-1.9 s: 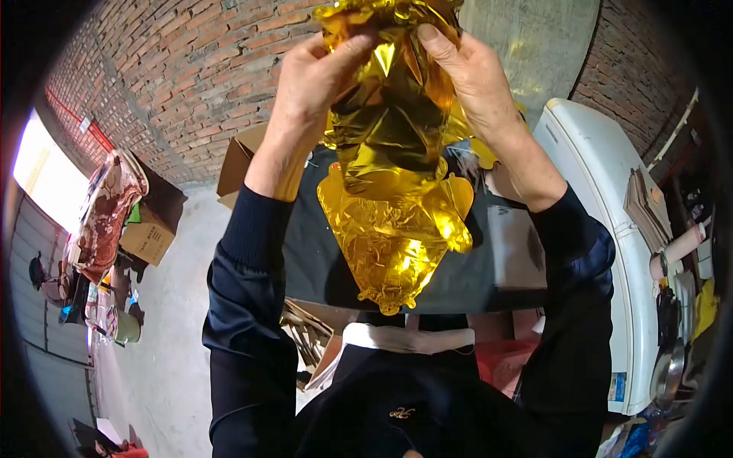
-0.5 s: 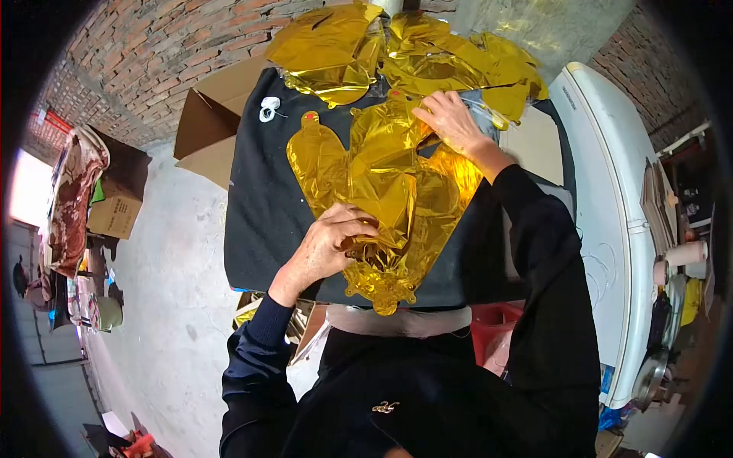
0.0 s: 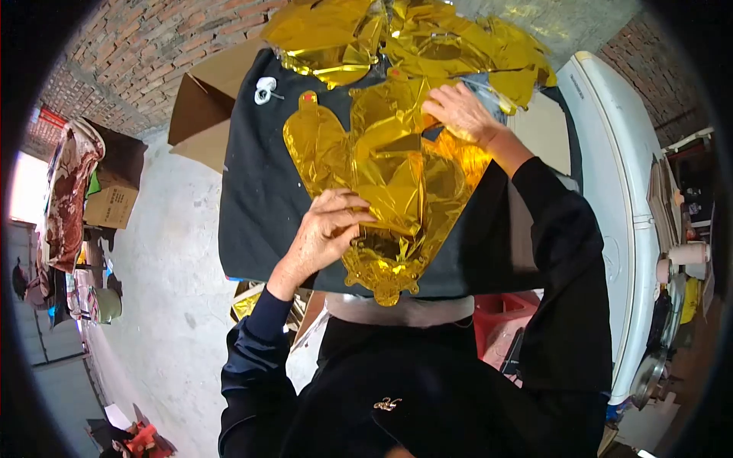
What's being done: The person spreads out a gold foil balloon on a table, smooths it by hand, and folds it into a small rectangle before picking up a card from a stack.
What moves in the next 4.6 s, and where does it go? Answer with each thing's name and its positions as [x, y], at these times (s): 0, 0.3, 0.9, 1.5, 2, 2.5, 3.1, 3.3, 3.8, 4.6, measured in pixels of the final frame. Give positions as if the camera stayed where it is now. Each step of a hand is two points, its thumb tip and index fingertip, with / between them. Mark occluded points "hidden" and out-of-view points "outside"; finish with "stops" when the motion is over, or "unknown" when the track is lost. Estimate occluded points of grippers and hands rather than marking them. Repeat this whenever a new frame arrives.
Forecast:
left hand: [358, 230]/[369, 219] [358, 226]/[370, 216] [356, 240]/[369, 229] [364, 271]/[389, 253] [380, 278]/[383, 260] [411, 157]/[406, 129] [404, 159]/[404, 132] [406, 161]/[406, 132] [408, 165]/[405, 132] [427, 203]/[421, 163]
right hand: [441, 114]/[428, 106] [448, 121]/[430, 110] [397, 204]/[384, 193] [392, 215]/[380, 201] [393, 218]/[380, 200] [393, 220]/[384, 201] [387, 248]/[377, 223] [375, 286]/[371, 235] [395, 281]/[383, 251] [386, 100]/[378, 92]

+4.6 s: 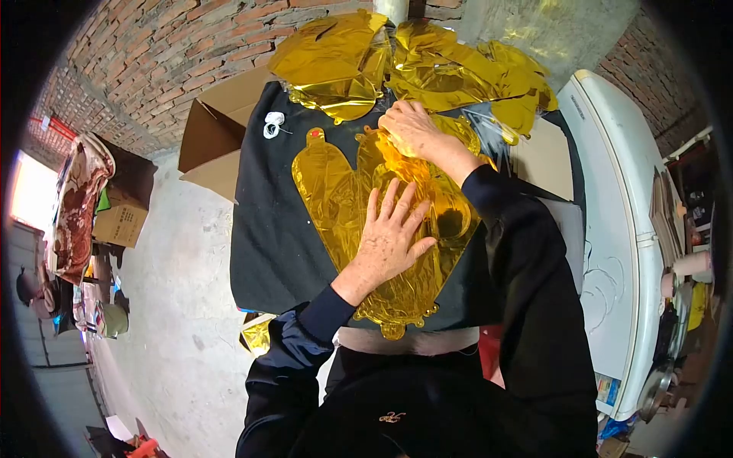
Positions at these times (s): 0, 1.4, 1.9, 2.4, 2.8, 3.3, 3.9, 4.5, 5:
gold foil balloon: [389, 218] [401, 219] [403, 219] [403, 219] [404, 220] [401, 221] stops
left hand: [432, 240]/[426, 201] [411, 210]/[401, 175] [410, 211]/[400, 178] [409, 213]/[403, 180] [413, 211]/[406, 176] [418, 226]/[415, 192] [407, 222]/[409, 190] [403, 220]/[403, 214] [400, 220]/[404, 209]
right hand: [392, 135]/[384, 127] [457, 178]/[454, 163] [468, 165]/[464, 148] [462, 166]/[457, 158] [465, 208]/[475, 203] [451, 213]/[463, 212] [418, 216]/[421, 215] [423, 216]/[419, 213] [428, 230]/[424, 212]

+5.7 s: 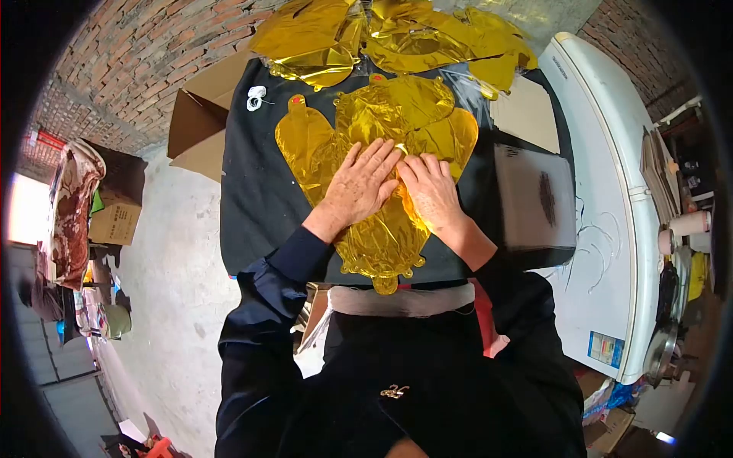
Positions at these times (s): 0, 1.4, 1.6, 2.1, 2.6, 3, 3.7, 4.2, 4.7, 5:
right hand: [407, 182]/[402, 164] [434, 87]/[449, 85] [420, 65]/[431, 75] [437, 88]/[451, 84] [413, 91]/[424, 88] [416, 73]/[419, 76] [394, 95]/[392, 95] [395, 102]/[388, 97] [392, 122]/[380, 115] [394, 137]/[376, 117]

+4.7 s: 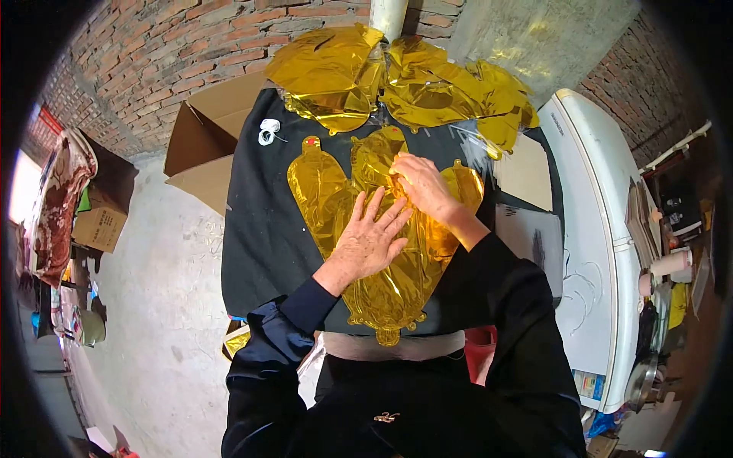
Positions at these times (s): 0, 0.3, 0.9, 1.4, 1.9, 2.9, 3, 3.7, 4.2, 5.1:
left hand: [404, 242]/[409, 209] [405, 241]/[403, 207] [406, 161]/[405, 143] [396, 166]/[398, 145] [396, 167]/[393, 140] [398, 161]/[404, 138] [402, 163]/[409, 142] [401, 176]/[401, 152] [407, 168]/[409, 144] [412, 176]/[416, 153]
right hand: [405, 178]/[394, 169] [404, 192]/[390, 171] [403, 192]/[391, 176] [421, 170]/[413, 159] [395, 140]/[406, 146] [403, 157]/[416, 168] [406, 161]/[417, 167] [412, 159]/[421, 159] [416, 200]/[417, 195] [417, 200]/[420, 196]

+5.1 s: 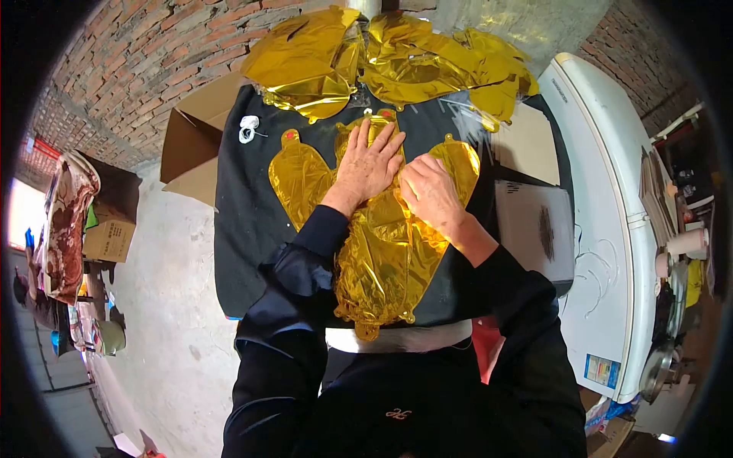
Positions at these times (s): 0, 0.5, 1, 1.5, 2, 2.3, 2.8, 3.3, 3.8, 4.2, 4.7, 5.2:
left hand: [400, 158]/[402, 132] [395, 155]/[394, 123] [402, 158]/[392, 128] [403, 157]/[393, 128] [404, 158]/[400, 131] [406, 157]/[404, 132] [406, 161]/[404, 134] [404, 168]/[410, 137] [403, 159]/[408, 130] [399, 158]/[403, 128] [363, 133]/[365, 116] [399, 182]/[404, 155]
right hand: [404, 183]/[407, 179] [405, 154]/[408, 155] [433, 136]/[438, 130] [461, 150]/[469, 157] [439, 138]/[443, 151] [437, 135]/[441, 146] [425, 129]/[422, 140] [415, 230]/[416, 197] [389, 250]/[390, 209] stops

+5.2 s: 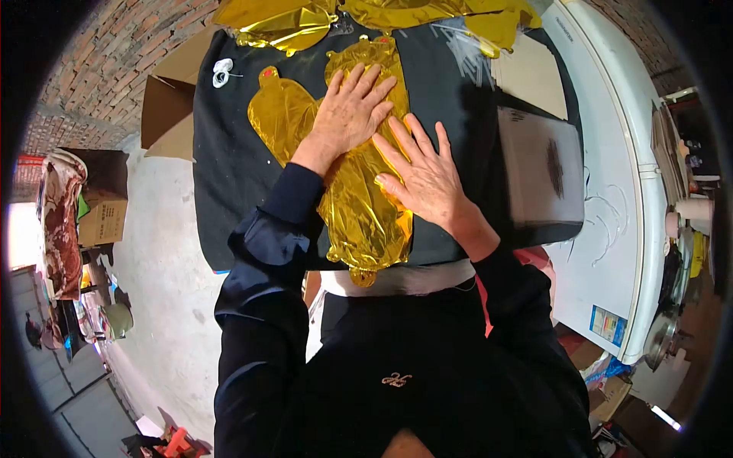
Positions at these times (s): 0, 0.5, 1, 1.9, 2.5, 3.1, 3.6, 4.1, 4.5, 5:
right hand: [381, 178]/[377, 137] [412, 259]/[400, 223] [402, 190]/[392, 166] [359, 141]/[369, 107] [358, 140]/[367, 108] [365, 130]/[375, 101] [367, 125]/[399, 86] [375, 127]/[396, 89] [375, 127]/[389, 91] [393, 102]/[391, 97]

